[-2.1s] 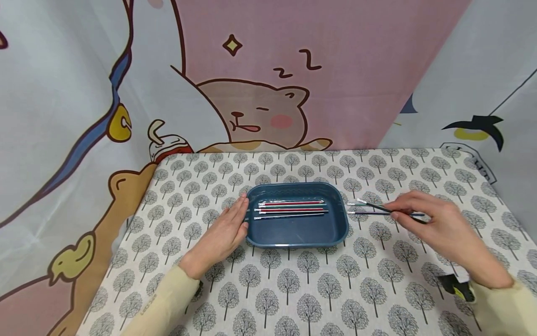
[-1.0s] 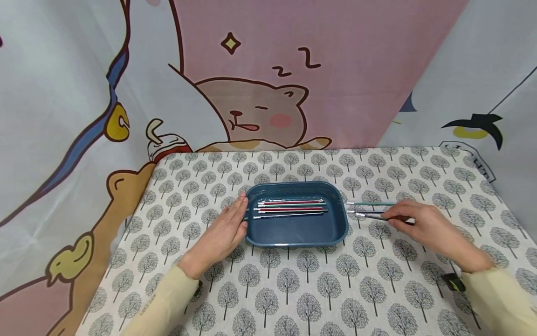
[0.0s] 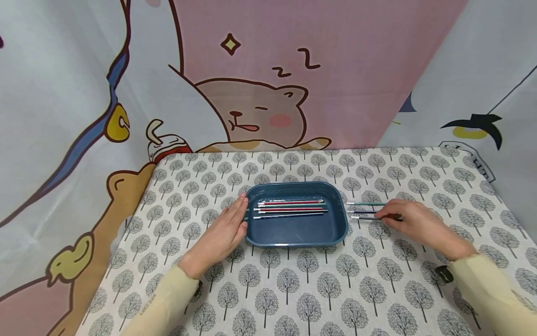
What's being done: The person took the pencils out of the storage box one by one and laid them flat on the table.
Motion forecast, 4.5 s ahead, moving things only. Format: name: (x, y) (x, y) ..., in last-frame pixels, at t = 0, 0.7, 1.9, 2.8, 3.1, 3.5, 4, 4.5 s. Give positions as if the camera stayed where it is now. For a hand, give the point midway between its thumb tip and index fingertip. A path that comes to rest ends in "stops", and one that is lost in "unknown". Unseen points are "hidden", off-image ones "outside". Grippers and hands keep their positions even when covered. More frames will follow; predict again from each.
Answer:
right hand: (386, 220) (384, 221) (388, 211) (319, 210) (298, 212) (287, 212) (281, 217) (281, 220)

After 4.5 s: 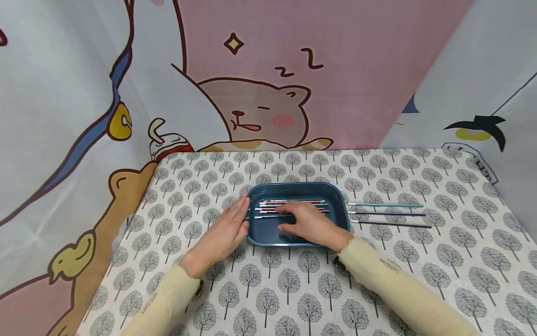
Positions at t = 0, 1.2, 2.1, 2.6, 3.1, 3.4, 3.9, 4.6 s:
blue-handled thin paintbrush: (290, 217) (296, 225) (298, 226) (297, 222) (298, 219) (302, 217) (313, 216) (331, 217)
right hand: (282, 220) (289, 226) (292, 226) (290, 222) (293, 218) (296, 216) (304, 217) (330, 218)

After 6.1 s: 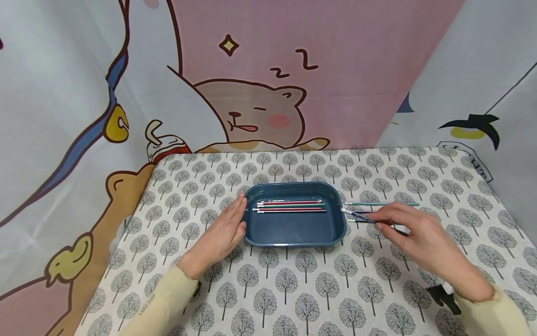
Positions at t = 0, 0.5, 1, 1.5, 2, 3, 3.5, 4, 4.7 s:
blue-handled thin paintbrush: (377, 223) (386, 224) (389, 224) (389, 225) (388, 228) (389, 232) stops
right hand: (380, 225) (392, 228) (395, 227) (393, 226) (388, 228) (385, 233) stops

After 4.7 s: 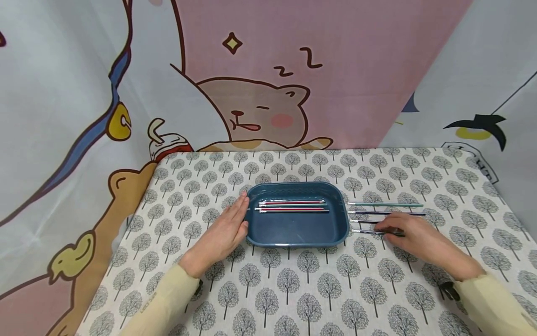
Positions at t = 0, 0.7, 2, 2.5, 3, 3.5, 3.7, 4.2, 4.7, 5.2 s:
dark green-handled thin paintbrush: (294, 212) (294, 212) (294, 212) (294, 212) (294, 212) (294, 212) (295, 213) (299, 219) stops
right hand: (387, 233) (374, 220) (290, 213) (284, 216) (284, 217) (286, 217) (287, 218) (291, 221) stops

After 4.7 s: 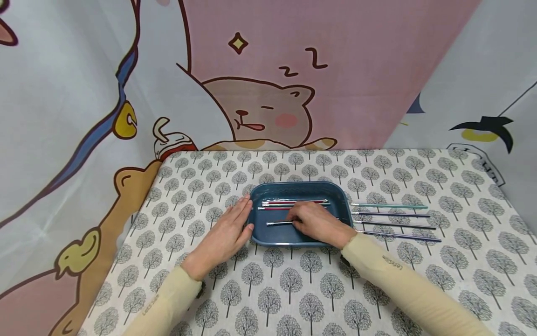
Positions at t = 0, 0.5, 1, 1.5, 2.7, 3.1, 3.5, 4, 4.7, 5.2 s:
dark green-handled thin paintbrush: (303, 222) (302, 221) (303, 217) (311, 212) (341, 210) (362, 215) (378, 219) (388, 225) (397, 239) (399, 242)
right hand: (297, 222) (295, 221) (295, 217) (298, 211) (344, 212) (364, 217) (380, 223) (391, 228) (400, 240) (396, 243)

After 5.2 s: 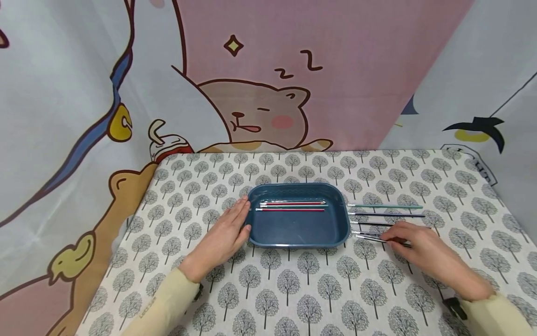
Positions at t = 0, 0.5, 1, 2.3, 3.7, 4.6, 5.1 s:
dark green-handled thin paintbrush: (394, 242) (396, 243) (397, 244) (416, 248) stops
right hand: (391, 243) (389, 244) (389, 245) (378, 231) (277, 186) (271, 202) (274, 211)

